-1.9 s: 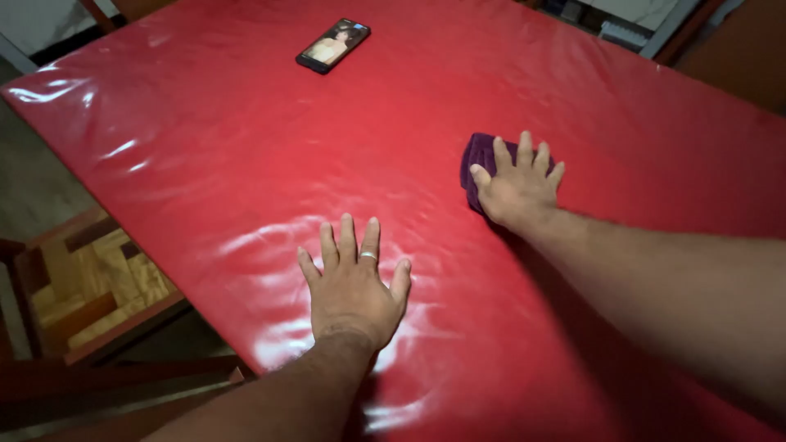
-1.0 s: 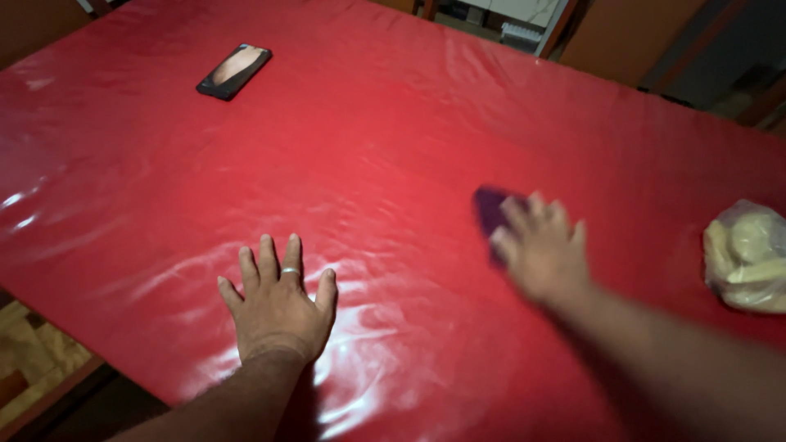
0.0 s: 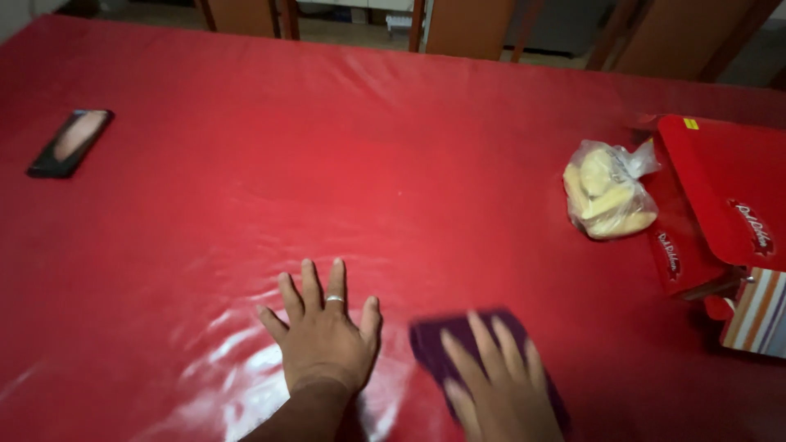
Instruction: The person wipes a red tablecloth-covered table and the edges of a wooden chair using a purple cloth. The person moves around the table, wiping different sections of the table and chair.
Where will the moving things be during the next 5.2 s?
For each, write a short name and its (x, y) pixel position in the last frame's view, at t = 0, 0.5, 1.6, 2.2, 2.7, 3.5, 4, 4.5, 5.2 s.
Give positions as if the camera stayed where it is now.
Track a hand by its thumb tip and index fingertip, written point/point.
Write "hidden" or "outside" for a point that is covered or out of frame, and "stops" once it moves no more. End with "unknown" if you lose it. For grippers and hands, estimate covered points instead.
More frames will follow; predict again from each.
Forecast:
purple cloth: (473, 356) (440, 186) (476, 253) (500, 189) (548, 276) (486, 227) (427, 365) (451, 196) (500, 208)
left hand: (373, 301)/(332, 256) (373, 299)/(331, 255) (376, 296)/(332, 251) (377, 294)/(333, 249) (374, 288)/(332, 242) (378, 290)/(337, 243) (375, 291)/(336, 241) (374, 290)/(333, 240) (362, 286)/(331, 239)
right hand: (453, 392)/(451, 337) (419, 204)/(426, 169) (462, 282)/(465, 238) (488, 202)/(500, 172) (538, 295)/(554, 254) (473, 241)/(483, 203) (411, 407)/(401, 344) (431, 210)/(443, 176) (479, 223)/(495, 191)

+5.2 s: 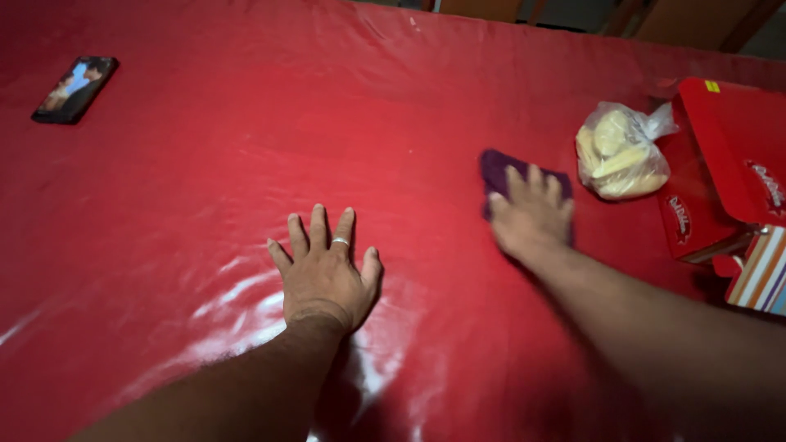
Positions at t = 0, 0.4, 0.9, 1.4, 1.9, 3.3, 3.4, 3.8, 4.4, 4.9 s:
purple cloth: (516, 184) (433, 337) (465, 183) (515, 224) (429, 275) (444, 192) (426, 242) (517, 198) (489, 181) (489, 181)
left hand: (372, 253)/(344, 206) (373, 249)/(345, 203) (373, 249)/(345, 203) (368, 248)/(343, 205) (368, 248)/(341, 205) (373, 249)/(347, 205) (372, 248)/(347, 204) (373, 247)/(348, 204) (364, 112)/(433, 110) (379, 173)/(358, 168)
right hand: (492, 198)/(512, 167) (434, 381)/(421, 321) (440, 202)/(456, 168) (505, 246)/(513, 203) (413, 312)/(405, 260) (422, 211)/(433, 171) (408, 271)/(407, 226) (495, 212)/(513, 176) (467, 142)/(385, 165) (488, 142)/(471, 158)

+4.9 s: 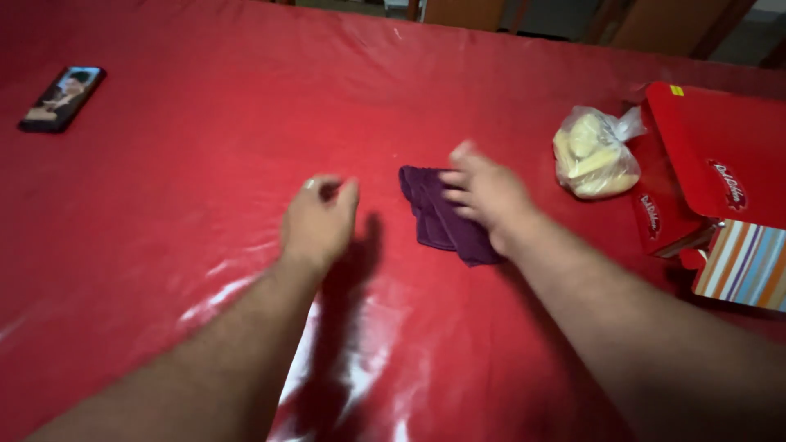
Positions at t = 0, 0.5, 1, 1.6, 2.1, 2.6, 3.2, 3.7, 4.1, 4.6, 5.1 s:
purple cloth: (442, 215) (493, 229) (377, 246) (360, 260) (198, 237) (377, 269) (137, 256) (272, 273) (54, 316) (317, 290) (250, 205)
left hand: (357, 179)/(338, 174) (333, 249)/(300, 210) (320, 240)/(302, 210) (426, 269)/(416, 221) (260, 232)/(226, 200) (425, 323)/(424, 272) (201, 258)/(169, 221) (308, 346)/(303, 319) (135, 297)/(92, 267) (347, 343)/(345, 291) (317, 225)/(297, 190)
right hand: (463, 148)/(449, 163) (482, 263)/(484, 223) (350, 285)/(343, 239) (477, 261)/(497, 223) (477, 258)/(498, 222) (474, 260)/(493, 222) (475, 255)/(494, 219) (478, 256)/(498, 221) (476, 257)/(496, 221) (475, 253)/(494, 218) (472, 258)/(491, 222)

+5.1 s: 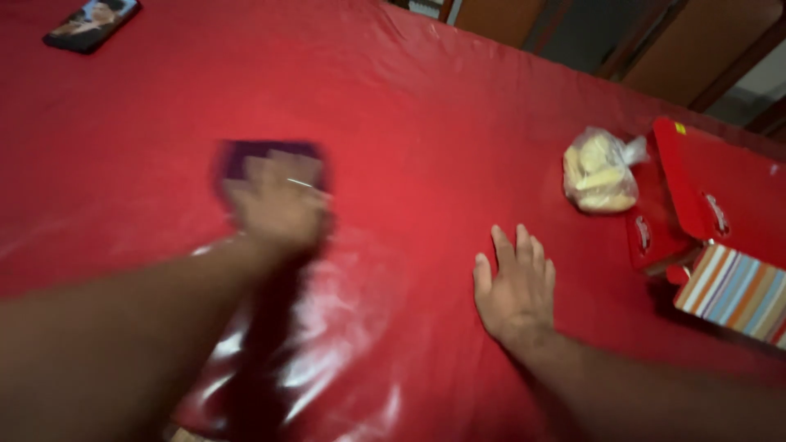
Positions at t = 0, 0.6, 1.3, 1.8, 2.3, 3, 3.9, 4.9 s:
purple cloth: (270, 172) (200, 137) (416, 224) (227, 158) (387, 208) (433, 227) (435, 242) (402, 215)
left hand: (333, 203)/(316, 167) (252, 158)/(230, 125) (444, 272)/(447, 225) (273, 175)/(256, 143) (407, 251)/(412, 211) (461, 273)/(464, 230) (470, 288)/(469, 244) (427, 261)/(427, 222)

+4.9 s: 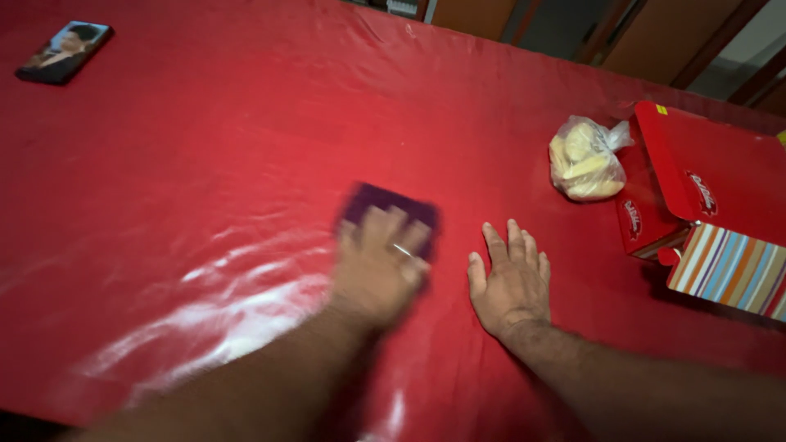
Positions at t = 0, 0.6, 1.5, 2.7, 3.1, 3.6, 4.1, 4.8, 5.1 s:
purple cloth: (389, 223) (413, 227) (397, 209) (467, 337) (451, 175) (462, 342) (437, 161) (429, 244) (429, 244)
left hand: (419, 267)/(416, 228) (442, 265)/(435, 225) (430, 251)/(419, 223) (321, 279)/(286, 232) (319, 277)/(286, 232) (323, 273)/(290, 226) (316, 276)/(284, 229) (357, 277)/(362, 264) (354, 278)/(365, 260)
right hand: (474, 260)/(493, 227) (472, 263)/(490, 227) (472, 258)/(491, 224) (450, 359)/(465, 299) (440, 188)/(457, 150) (431, 361)/(441, 302) (408, 175)/(424, 142) (298, 266)/(296, 267) (300, 260)/(317, 259)

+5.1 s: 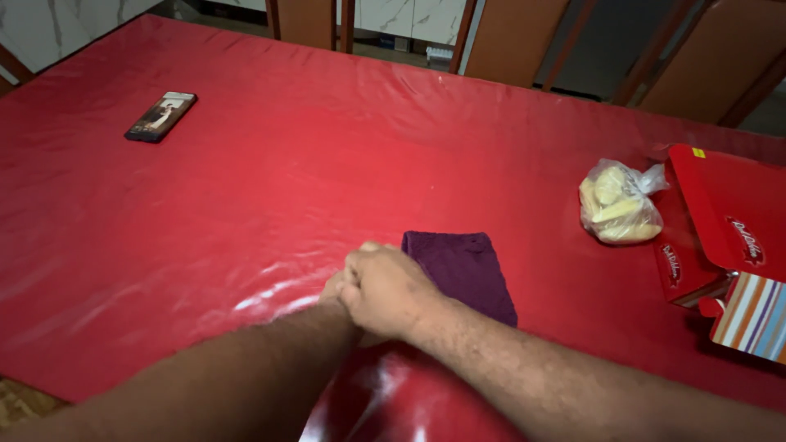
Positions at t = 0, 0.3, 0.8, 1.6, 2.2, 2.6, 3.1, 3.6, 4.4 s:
purple cloth: (462, 276) (462, 276) (462, 276) (431, 272) (352, 319) (207, 369) outside outside outside
left hand: (392, 308)/(402, 291) (349, 279)/(359, 264) (352, 277)/(374, 273) (381, 322)/(375, 323) (287, 381)/(279, 373) (1, 433)/outside outside outside outside
right hand: (344, 288)/(358, 288) (339, 292)/(354, 284) (325, 304)/(346, 304) (412, 272)/(436, 224) (345, 371)/(356, 308) (218, 392)/(227, 352) outside outside outside

